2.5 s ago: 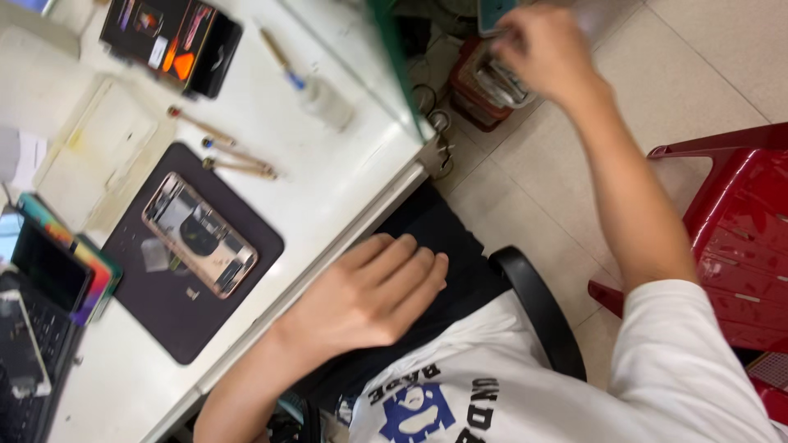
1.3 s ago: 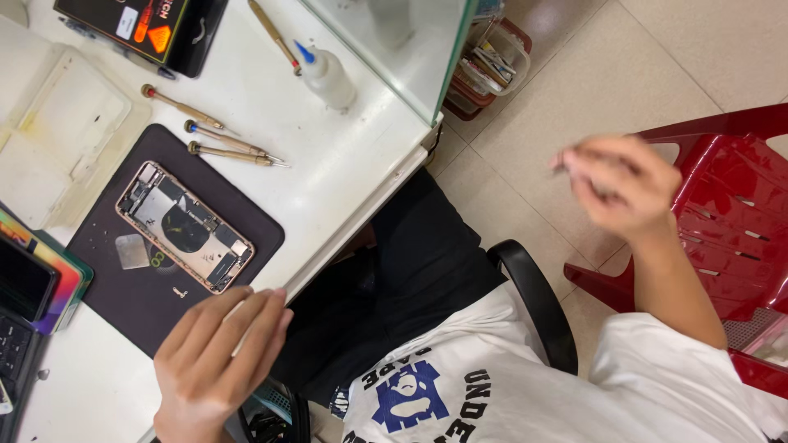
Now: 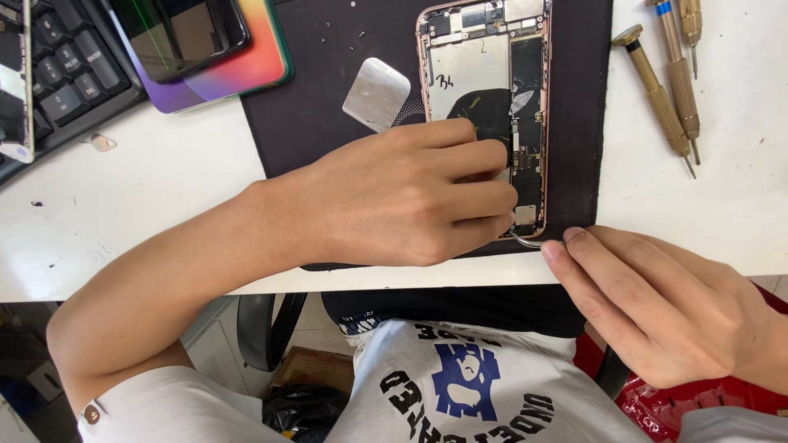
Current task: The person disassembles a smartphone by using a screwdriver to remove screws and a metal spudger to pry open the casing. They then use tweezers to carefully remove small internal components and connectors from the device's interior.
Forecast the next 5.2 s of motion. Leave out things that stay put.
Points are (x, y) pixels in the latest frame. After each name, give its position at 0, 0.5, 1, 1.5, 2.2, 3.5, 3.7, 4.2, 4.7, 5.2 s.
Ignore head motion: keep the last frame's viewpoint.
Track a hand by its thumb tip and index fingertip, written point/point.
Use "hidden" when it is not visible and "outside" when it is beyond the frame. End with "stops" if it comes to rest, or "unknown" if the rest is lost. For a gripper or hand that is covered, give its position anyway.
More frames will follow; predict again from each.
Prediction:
curved metal tweezers: (537, 245) (546, 254) (562, 259) (561, 258) (564, 260) (602, 251) (600, 250) (585, 274) (564, 263) (564, 261)
left hand: (467, 222)/(481, 210) (482, 230)/(468, 219) (448, 229)/(433, 220) (438, 220)/(425, 221) (440, 229)/(419, 224) (471, 268)/(475, 219) (482, 272)/(482, 224) (477, 255)/(488, 225) (471, 247)/(492, 225) (478, 244)/(477, 228)
right hand: (589, 276)/(563, 244) (606, 294)/(570, 249) (621, 303)/(571, 260) (613, 308)/(571, 257) (630, 304)/(575, 257) (642, 282)/(607, 241) (632, 276)/(602, 236) (625, 290)/(592, 250) (619, 287)/(575, 257) (616, 298)/(575, 255)

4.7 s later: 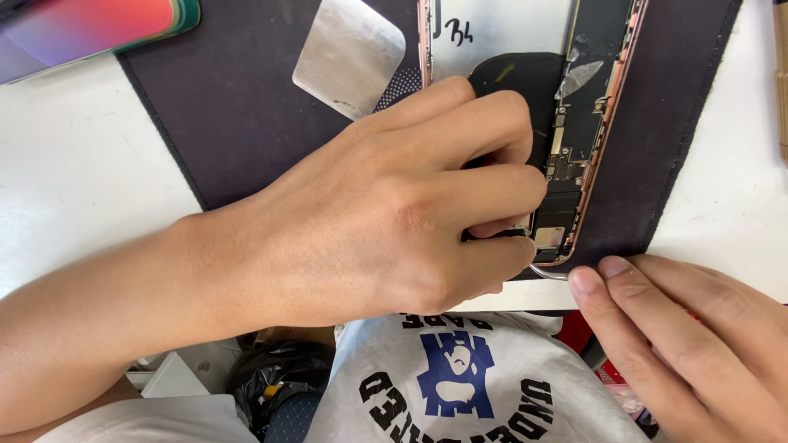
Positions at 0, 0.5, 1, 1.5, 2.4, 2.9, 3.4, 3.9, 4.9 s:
curved metal tweezers: (561, 276) (559, 271) (554, 263) (547, 266) (541, 261) stops
left hand: (467, 269)/(498, 244) (475, 265)/(477, 245) (474, 255)/(478, 239) (470, 311)/(497, 269) (467, 309)/(499, 276) stops
right hand: (618, 311)/(578, 273) (610, 320)/(576, 269) (618, 320)/(572, 262) (601, 313)/(574, 267) (578, 302)/(568, 272) (576, 301)/(562, 268) (578, 300)/(563, 271) stops

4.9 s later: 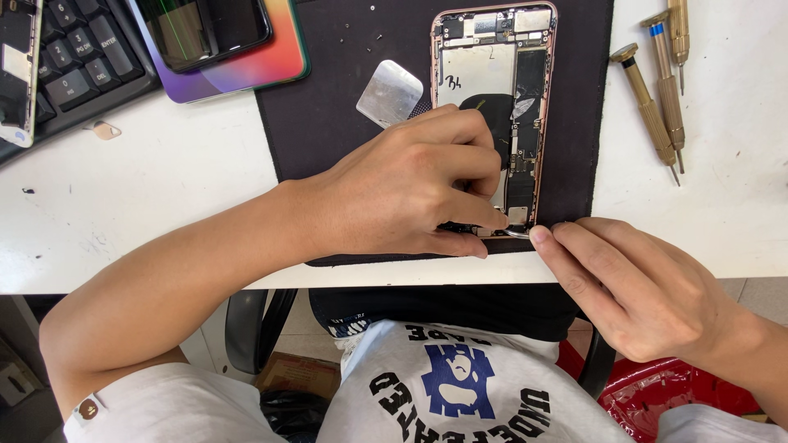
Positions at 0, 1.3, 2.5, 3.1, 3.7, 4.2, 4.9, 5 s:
curved metal tweezers: (526, 235) (526, 234) (530, 242) (536, 249) (529, 242) stops

